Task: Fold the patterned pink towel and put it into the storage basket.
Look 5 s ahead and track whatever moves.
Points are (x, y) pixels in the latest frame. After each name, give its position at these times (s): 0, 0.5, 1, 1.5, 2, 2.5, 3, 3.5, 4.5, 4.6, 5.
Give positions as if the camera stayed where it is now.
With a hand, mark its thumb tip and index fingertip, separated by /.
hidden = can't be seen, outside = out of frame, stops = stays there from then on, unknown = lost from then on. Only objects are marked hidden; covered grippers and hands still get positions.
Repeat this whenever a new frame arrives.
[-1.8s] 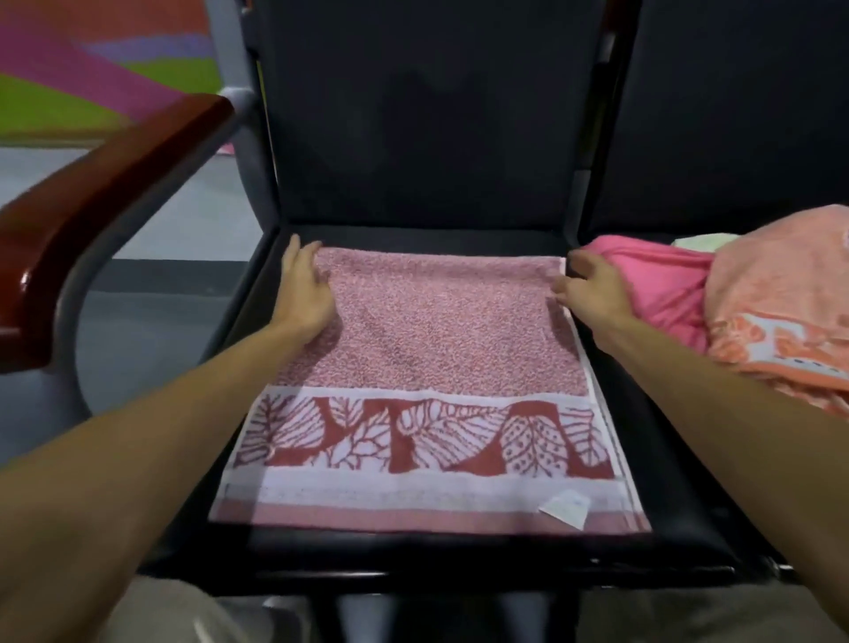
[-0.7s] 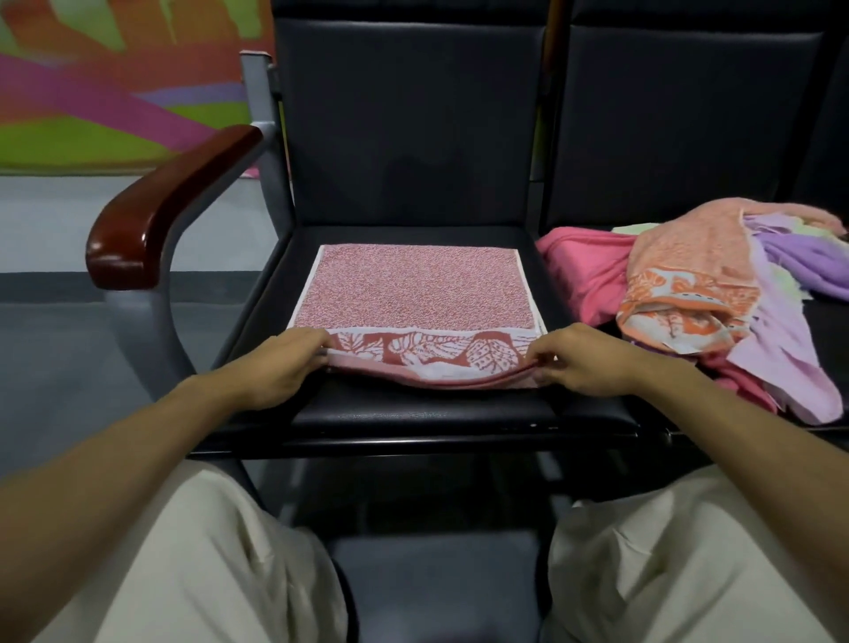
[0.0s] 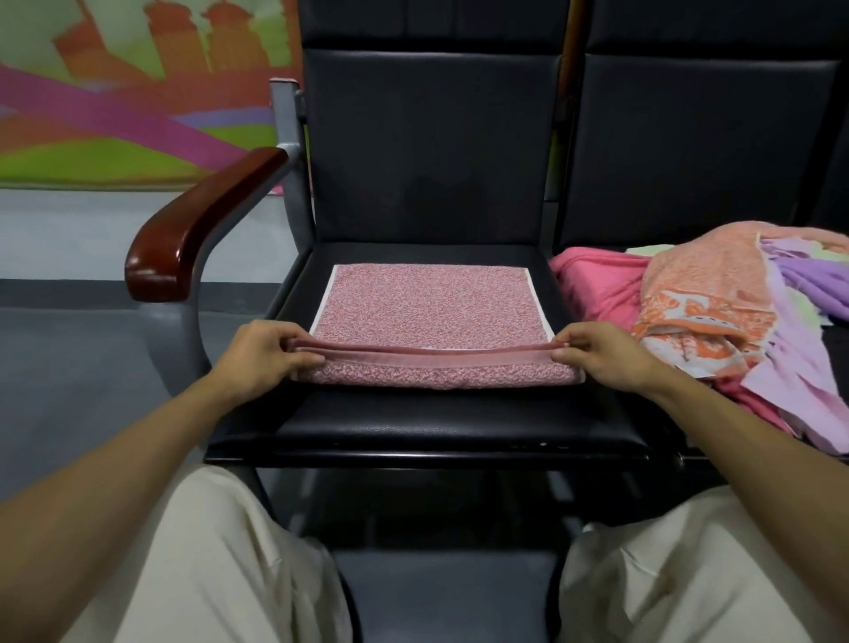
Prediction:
patterned pink towel: (432, 329) (435, 355) (431, 315) (417, 326) (431, 348) (493, 348) (512, 356) (466, 352) (439, 323) (439, 325) (445, 333)
left hand: (324, 363)/(324, 353) (332, 321)/(336, 322) (328, 258)/(335, 249) (334, 305)/(296, 294) (352, 304)/(348, 313) (497, 288)/(500, 281) (566, 348)/(567, 345) (450, 331)/(445, 332) (391, 300)/(389, 298) (393, 305)/(393, 301) (399, 317)/(386, 318)
right hand: (551, 356)/(551, 353) (554, 337)/(548, 335) (527, 255)/(525, 252) (471, 298)/(469, 287) (462, 361)/(462, 335) (556, 338)/(551, 335) (560, 348)/(554, 345) (474, 351)/(482, 357) (483, 340)/(479, 316) (479, 336)/(482, 318) (476, 333)/(485, 337)

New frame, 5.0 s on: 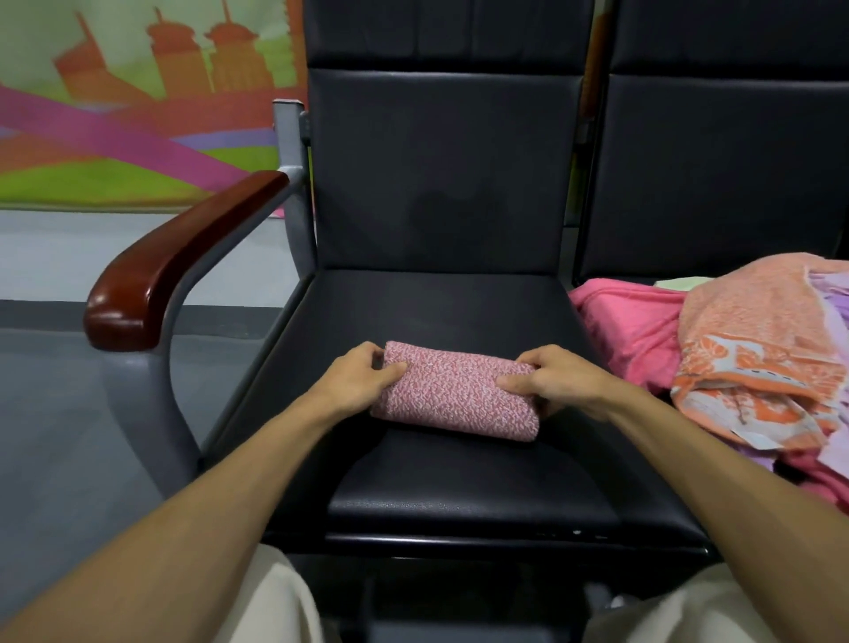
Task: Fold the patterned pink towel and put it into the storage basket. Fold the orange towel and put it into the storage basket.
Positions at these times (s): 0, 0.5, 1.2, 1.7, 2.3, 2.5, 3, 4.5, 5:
patterned pink towel: (458, 391) (460, 386) (233, 395) outside outside outside outside hidden hidden
orange leaf-print towel: (759, 351) (759, 351) (759, 351) hidden hidden hidden hidden (727, 331) (518, 352)
left hand: (404, 363)/(389, 362) (418, 355)/(401, 364) (273, 303)/(245, 297) outside outside outside (64, 630)/(90, 599) (655, 288)/(692, 302) (461, 302)/(461, 333)
right hand: (492, 384)/(503, 389) (493, 393)/(495, 376) (351, 409)/(376, 387) outside outside outside (215, 583)/(218, 572) (777, 306)/(759, 327) (521, 306)/(496, 296)

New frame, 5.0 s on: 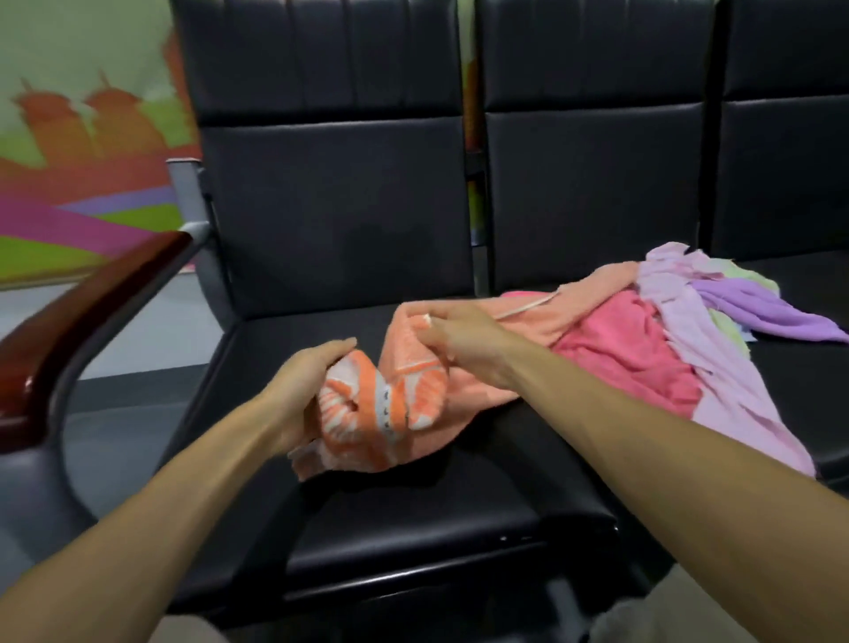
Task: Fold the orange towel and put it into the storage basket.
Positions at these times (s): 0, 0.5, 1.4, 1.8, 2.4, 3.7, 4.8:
orange leaf-print towel: (431, 378) (421, 413) (408, 455) (392, 454) (348, 468) (346, 480) (215, 343)
left hand: (362, 343)/(363, 375) (423, 379)/(435, 371) (395, 413)/(392, 413) (337, 367)/(330, 377) (253, 382)/(268, 397) (283, 404)/(284, 412) outside
right hand: (421, 337)/(398, 331) (513, 385)/(510, 395) (465, 397)/(450, 382) (480, 402)/(484, 393) (471, 390)/(484, 404) (456, 447)/(465, 425) outside

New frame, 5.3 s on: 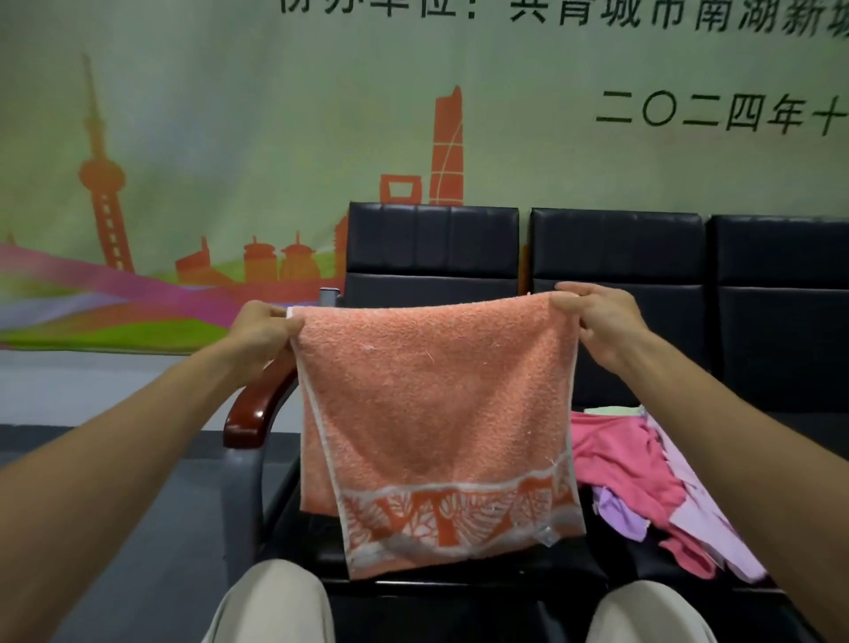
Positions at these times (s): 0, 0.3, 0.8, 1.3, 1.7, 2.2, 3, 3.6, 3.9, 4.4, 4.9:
orange leaf-print towel: (439, 424) (430, 402) (432, 411) (450, 486) (442, 509) (440, 504) (437, 485) (438, 478) (437, 475) (437, 500) (431, 501)
left hand: (302, 319)/(306, 327) (319, 290)/(320, 293) (306, 293)/(311, 307) (342, 338)/(327, 358) (359, 410)/(356, 420) (386, 434)/(387, 417) (389, 523)/(390, 524) (371, 498)/(375, 498) (351, 478)/(354, 484) (356, 439)/(364, 442) (351, 446)/(349, 445)
right hand: (547, 299)/(551, 287) (547, 320)/(555, 288) (560, 308)/(558, 312) (563, 342)/(563, 357) (525, 410)/(520, 410) (501, 437)/(500, 423) (509, 557)/(496, 540) (520, 521)/(518, 510) (523, 487)/(521, 484) (520, 460)/(515, 459) (497, 452)/(494, 449)

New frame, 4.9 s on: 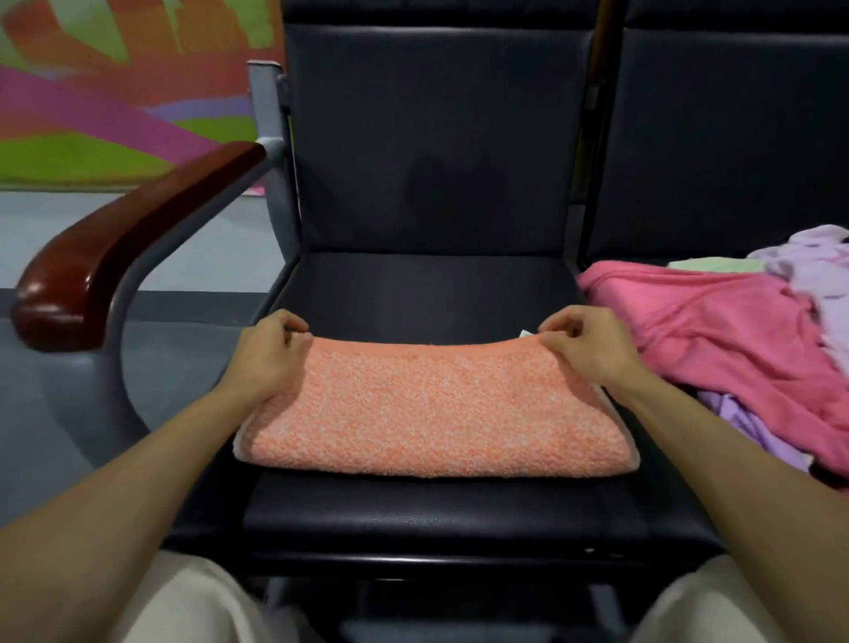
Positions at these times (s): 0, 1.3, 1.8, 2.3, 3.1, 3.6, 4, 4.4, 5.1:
orange leaf-print towel: (435, 408) (502, 450) (498, 458) (460, 421) (461, 402) (461, 412) (460, 397) (466, 444) (22, 407)
left hand: (304, 329)/(304, 326) (583, 400)/(560, 379) (488, 375)/(517, 385) (431, 419)/(426, 413) (397, 397)/(396, 365) (407, 347)/(391, 351) (400, 361)/(357, 396) (421, 393)/(400, 379) outside
right hand: (543, 335)/(538, 330) (599, 415)/(590, 417) (566, 387)/(555, 395) (494, 401)/(496, 404) (521, 444)/(522, 406) (509, 396)/(517, 404) (499, 387)/(507, 395) (513, 472)/(511, 448) (88, 436)/(105, 460)

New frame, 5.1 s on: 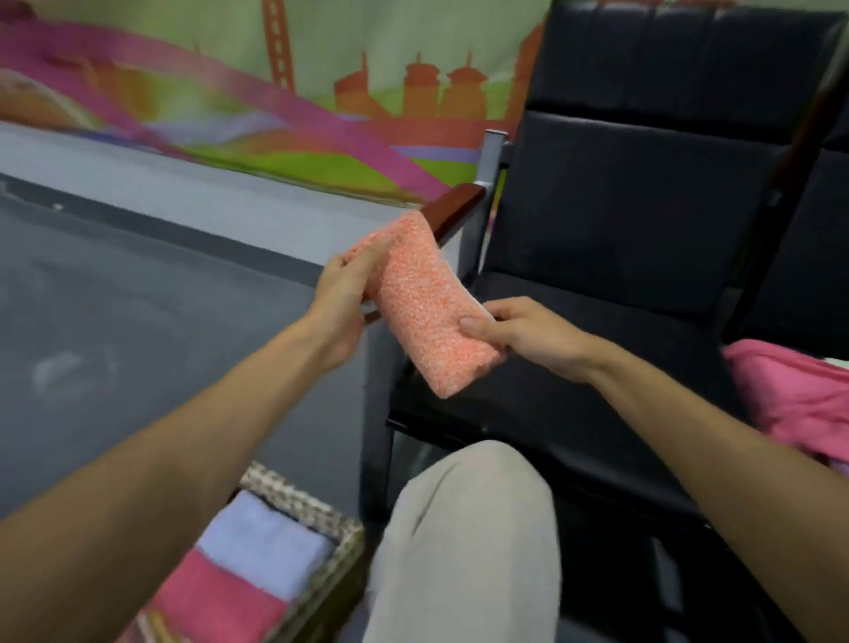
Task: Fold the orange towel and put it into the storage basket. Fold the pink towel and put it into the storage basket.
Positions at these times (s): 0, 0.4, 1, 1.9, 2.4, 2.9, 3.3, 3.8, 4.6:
orange leaf-print towel: (427, 305) (232, 476) (213, 609) hidden hidden hidden hidden hidden hidden
plain pink towel: (796, 395) (796, 395) (796, 395) (796, 395) outside outside outside (786, 282) (651, 379)
left hand: (392, 238)/(378, 251) (201, 447)/(176, 449) (191, 570)/(154, 569) (593, 392)/(600, 389) (833, 424)/(821, 409) outside/(846, 390) outside (702, 132)/(707, 143) (614, 378)/(617, 380)
right hand: (459, 326)/(459, 341) (259, 484)/(277, 494) (230, 616)/(250, 588) (681, 401)/(672, 388) outside outside outside (808, 185)/(798, 178) (616, 378)/(623, 395)

